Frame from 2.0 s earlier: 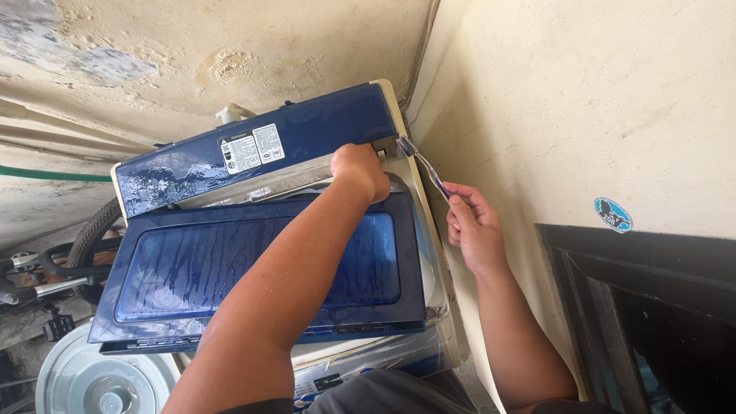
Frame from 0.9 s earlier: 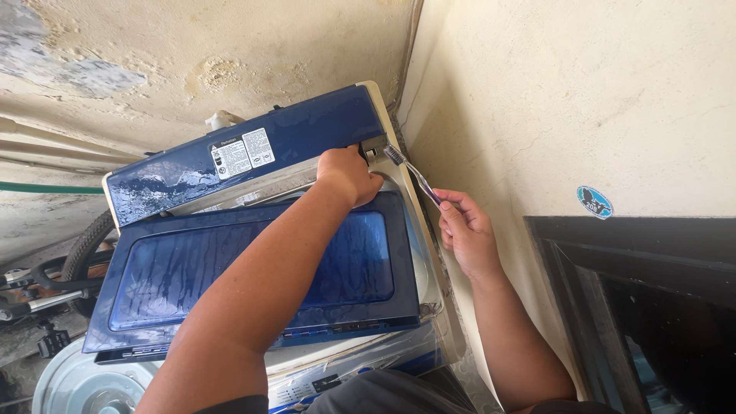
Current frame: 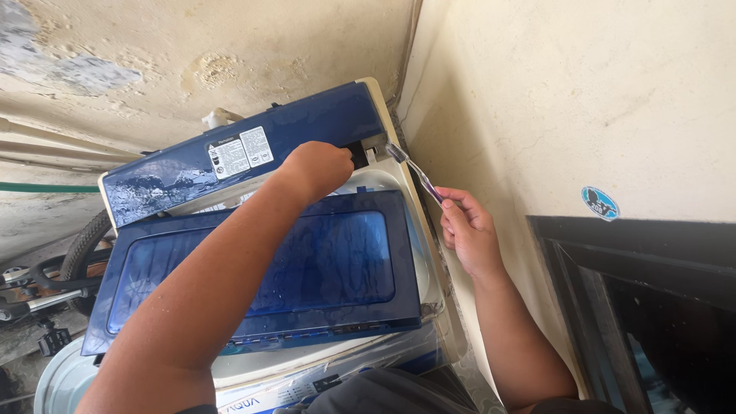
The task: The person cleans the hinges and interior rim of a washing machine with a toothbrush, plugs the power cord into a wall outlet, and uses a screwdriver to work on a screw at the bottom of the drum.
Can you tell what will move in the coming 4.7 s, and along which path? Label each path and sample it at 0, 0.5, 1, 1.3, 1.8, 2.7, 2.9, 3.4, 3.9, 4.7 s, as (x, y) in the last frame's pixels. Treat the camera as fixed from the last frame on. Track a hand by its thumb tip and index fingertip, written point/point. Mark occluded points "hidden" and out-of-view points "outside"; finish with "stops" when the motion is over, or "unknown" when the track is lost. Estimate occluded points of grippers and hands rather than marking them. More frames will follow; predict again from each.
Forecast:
purple toothbrush: (421, 177) (419, 174) (409, 171) (380, 182) (403, 203) (513, 225) (513, 182) (498, 94) (471, 108) (509, 205)
blue folding washing machine lid: (259, 274) (259, 274) (259, 274) (259, 274) (267, 320) (212, 357) (176, 366) (155, 338) (150, 335) (198, 377)
small metal hinge spring: hidden (322, 163) (190, 254) (84, 371) hidden hidden hidden hidden hidden hidden
left hand: (328, 176)/(333, 178) (305, 164)/(306, 153) (154, 271)/(150, 271) (18, 384)/(25, 385) outside/(74, 402) (92, 394)/(38, 382) (63, 392)/(1, 381) (36, 364)/outside (21, 364)/outside outside/(89, 398)
right hand: (447, 203)/(436, 194) (446, 201)/(435, 192) (440, 201)/(430, 190) (410, 215)/(399, 199) (416, 237)/(433, 232) (445, 266)/(477, 256) (439, 227)/(479, 221) (422, 147)/(461, 144) (413, 154)/(447, 151) (452, 227)/(478, 231)

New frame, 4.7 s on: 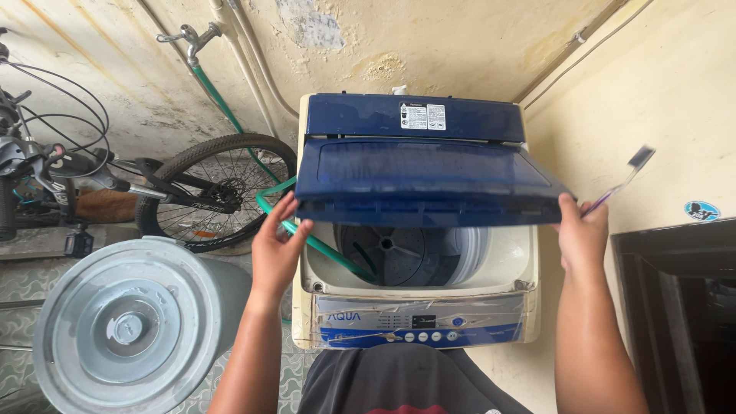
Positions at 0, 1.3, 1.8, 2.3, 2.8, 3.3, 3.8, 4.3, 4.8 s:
purple toothbrush: (615, 187) (607, 221) (599, 229) (591, 238) (593, 233) (596, 188) (571, 191) (542, 189) (290, 297)
blue folding washing machine lid: (428, 184) (412, 188) (405, 188) (411, 191) (419, 195) (423, 195) (426, 182) (408, 184) (393, 190)
small metal hinge spring: hidden (282, 204) (280, 198) (278, 193) (275, 187) (281, 185) (288, 215) (296, 249) hidden
left hand: (311, 221)/(291, 190) (299, 196)/(288, 180) (287, 182)/(286, 171) (281, 175)/(285, 168) (294, 185)/(287, 170) (297, 178)/(294, 171) (273, 196)/(305, 183) (303, 256)/(301, 223) (187, 348)/(183, 342)
right hand: (566, 195)/(579, 206) (568, 222)/(580, 237) (567, 230)/(575, 244) (565, 237)/(572, 252) (563, 234)/(571, 249) (553, 196)/(570, 215) (538, 206)/(553, 219) (512, 213)/(525, 225) (298, 325)/(317, 319)

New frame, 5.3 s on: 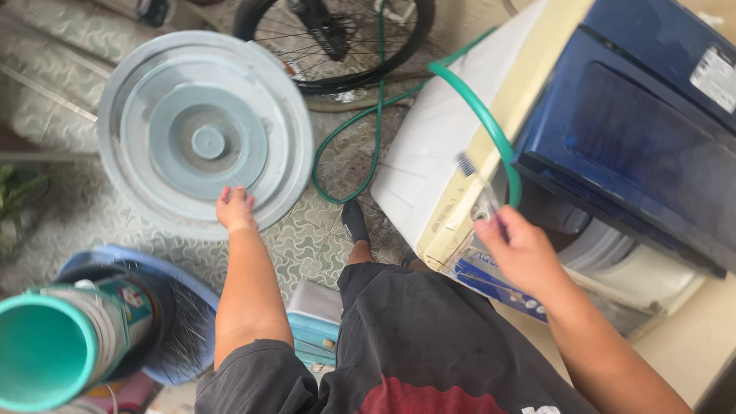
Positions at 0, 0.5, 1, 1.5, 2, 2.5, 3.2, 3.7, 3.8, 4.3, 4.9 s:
purple toothbrush: (485, 197) (457, 248) (545, 246) (517, 172) (515, 171) (521, 264) (576, 357) (570, 344) (572, 338) (589, 319) (609, 274)
blue folding washing machine lid: (644, 152) (644, 152) (644, 152) (644, 152) (644, 152) (644, 152) (635, 162) (642, 186) (651, 197) outside (720, 138)
left hand: (240, 184)/(225, 182) (307, 193)/(303, 181) (441, 112)/(439, 87) outside outside (575, 49)/(615, 35) (591, 212)/(675, 199) (621, 216)/(667, 221) (637, 225)/(679, 221) outside (650, 146)/(686, 133)
right hand: (482, 224)/(494, 234) (474, 278)/(475, 282) (552, 280)/(541, 281) (509, 196)/(502, 202) (497, 195)/(487, 201) (495, 277)/(490, 270) (554, 371)/(549, 362) (554, 365)/(547, 359) (556, 359)/(550, 353) (574, 338)/(567, 332) (604, 297)/(601, 290)

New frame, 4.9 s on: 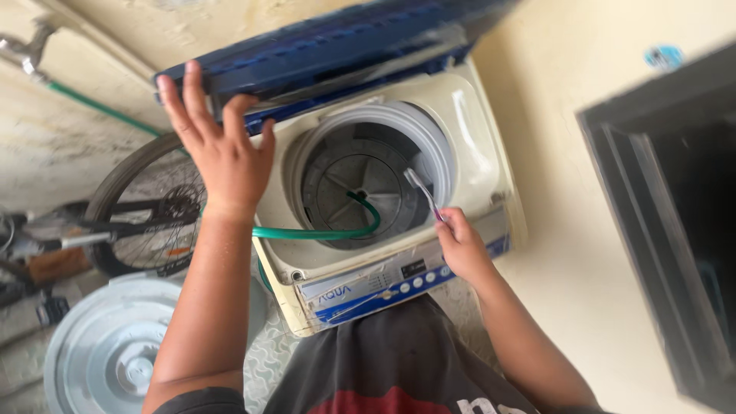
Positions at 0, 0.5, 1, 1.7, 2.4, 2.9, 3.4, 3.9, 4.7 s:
purple toothbrush: (427, 197) (322, 197) (337, 217) hidden hidden (305, 211) hidden hidden (377, 229)
blue folding washing machine lid: (333, 52) (354, 50) (349, 56) (328, 60) (325, 60) (338, 46) (353, 36) (351, 32) (329, 41)
left hand: (263, 128)/(245, 110) (259, 145)/(240, 130) (255, 156)/(241, 136) (258, 152)/(233, 135) (261, 153)/(235, 133) (252, 150)/(240, 128) (243, 150)/(234, 117) (269, 152)/(230, 106) (283, 134)/(230, 98)
right hand: (439, 219)/(439, 213) (331, 188)/(323, 183) (341, 205)/(342, 205) (326, 215)/(321, 214) (336, 224)/(327, 224) (314, 206)/(304, 199) (334, 203)/(333, 199) (335, 199)/(331, 196) (389, 228)/(397, 228)

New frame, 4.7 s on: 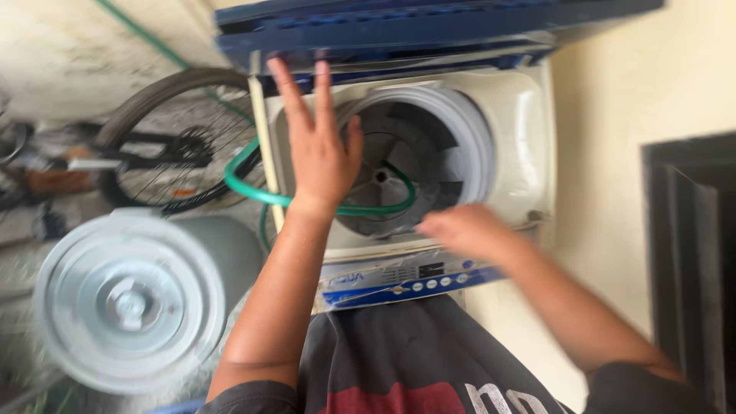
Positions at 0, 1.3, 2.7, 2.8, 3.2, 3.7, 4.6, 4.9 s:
purple toothbrush: (408, 229) (493, 220) (438, 123) (452, 105) (424, 110) (413, 135) (684, 67) (680, 93)
blue folding washing machine lid: (425, 29) (397, 27) (476, 28) (476, 32) (490, 25) (492, 23) (471, 67) (461, 110)
left hand: (352, 117)/(319, 71) (369, 110)/(354, 66) (378, 133)/(368, 80) (376, 140)/(365, 86) (371, 144)/(360, 87) (366, 144)/(360, 88) (337, 117)/(272, 107) (307, 164)/(274, 149)
right hand: (422, 232)/(427, 233) (519, 225)/(523, 231) (454, 142)/(459, 144) (447, 121)/(452, 119) (428, 121)/(431, 120) (427, 148)/(433, 151) (620, 80)/(626, 83) (609, 109)/(629, 117)

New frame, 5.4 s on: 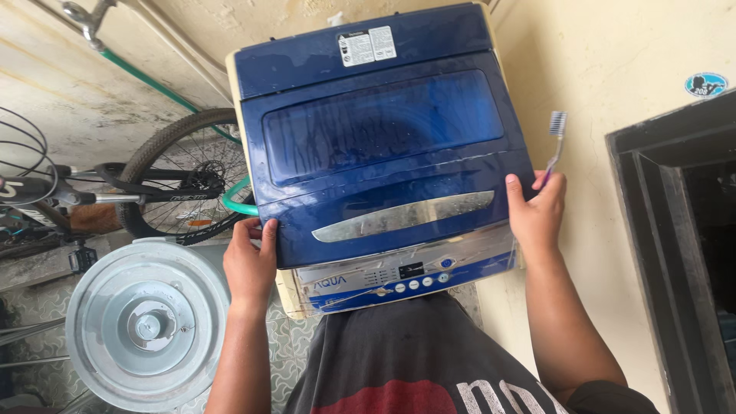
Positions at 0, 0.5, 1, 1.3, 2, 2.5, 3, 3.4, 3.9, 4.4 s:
purple toothbrush: (554, 152) (511, 153) (421, 208) (514, 160) (582, 109) (598, 109) (571, 122) (419, 62) (363, 61) (333, 73)
blue folding washing machine lid: (385, 159) (381, 157) (381, 162) (380, 161) (392, 155) (385, 162) (384, 147) (383, 172) (377, 163) (368, 155)
left hand: (274, 223)/(259, 224) (277, 234)/(262, 225) (278, 235)/(261, 222) (273, 238)/(258, 223) (254, 189)/(252, 191) (223, 172)/(234, 177) (232, 182)/(247, 188) (236, 188)/(255, 195) (239, 185)/(254, 199) (238, 182)/(251, 201)
right hand: (511, 179)/(539, 183) (519, 177)/(527, 189) (449, 208)/(460, 202) (510, 179)/(525, 187) (539, 133)/(559, 146) (543, 138)/(558, 149) (571, 142)/(553, 161) (450, 58)/(449, 51) (382, 60)/(397, 43) (353, 68)/(369, 51)

